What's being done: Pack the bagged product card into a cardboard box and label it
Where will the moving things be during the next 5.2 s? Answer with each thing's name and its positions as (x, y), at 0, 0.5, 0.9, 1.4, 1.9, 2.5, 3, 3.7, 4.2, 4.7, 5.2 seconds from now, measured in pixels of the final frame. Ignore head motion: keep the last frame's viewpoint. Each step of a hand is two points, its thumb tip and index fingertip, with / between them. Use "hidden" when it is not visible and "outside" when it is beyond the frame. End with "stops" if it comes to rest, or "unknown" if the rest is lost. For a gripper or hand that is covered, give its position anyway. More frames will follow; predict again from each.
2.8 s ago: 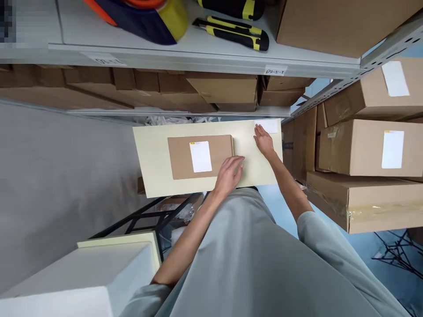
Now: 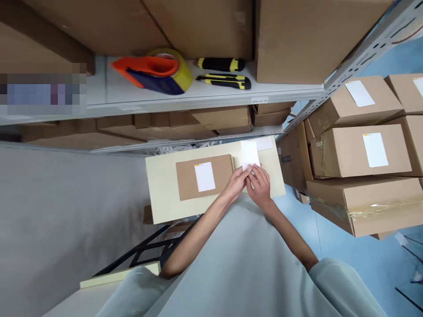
white shipping label with yellow corner mark: (249, 153) (197, 211) (150, 236) (142, 201) (162, 191) (181, 200) (211, 197) (187, 204) (160, 223) (169, 217) (170, 200)
white label backing paper: hidden hidden hidden hidden hidden hidden (171, 219) (40, 226) (8, 185) (76, 189) hidden
left hand: (254, 168)/(258, 169) (173, 229)/(179, 224) (123, 231)/(137, 223) (87, 258)/(123, 241) (127, 245)/(139, 238) (182, 221)/(186, 221) (151, 224)/(153, 230) (25, 241)/(43, 243) (45, 179)/(42, 182) (82, 187)/(88, 181) (134, 217)/(154, 213)
right hand: (247, 178)/(242, 171) (184, 212)/(202, 201) (120, 273)/(147, 259) (98, 248)/(136, 232) (133, 230)/(163, 217) (172, 222)/(182, 220) (208, 193)/(216, 196) (151, 218)/(164, 218) (109, 252)/(130, 259) (133, 238)/(146, 241) (159, 228)/(153, 230)

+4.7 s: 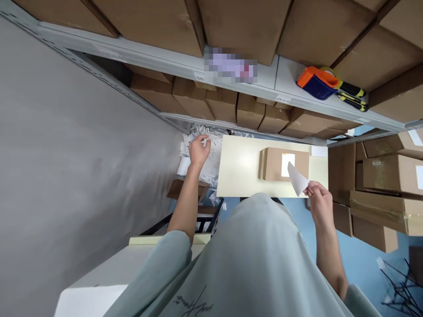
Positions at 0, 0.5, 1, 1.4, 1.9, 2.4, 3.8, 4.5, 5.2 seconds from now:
white shipping label with yellow corner mark: (297, 180) (299, 168) (304, 164) (310, 167) (316, 160) (300, 174) (289, 163) stops
left hand: (210, 141)/(211, 138) (297, 171)/(292, 173) (299, 166)/(294, 169) (307, 169)/(302, 172) (302, 169)/(298, 169) (300, 176)/(295, 176) (282, 164)/(283, 167) (283, 165)/(281, 167) (286, 172)/(285, 158)
right hand: (308, 182)/(308, 188) (300, 184)/(300, 184) (313, 177)/(309, 178) (318, 168)/(315, 171) (321, 170)/(319, 172) (310, 182)/(309, 183) (295, 163)/(294, 166) (297, 166)/(294, 165) (293, 169)/(292, 157)

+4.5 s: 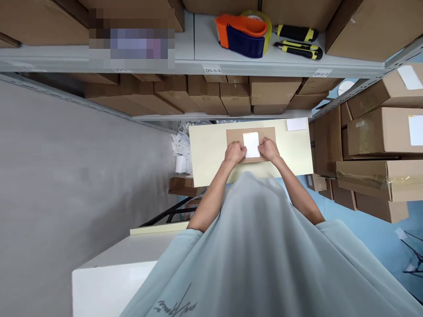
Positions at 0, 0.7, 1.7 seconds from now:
left hand: (243, 148)/(244, 150) (247, 154)/(246, 139) (248, 148)/(247, 135)
right hand: (261, 146)/(259, 145) (255, 150)/(254, 137) (254, 154)/(251, 142)

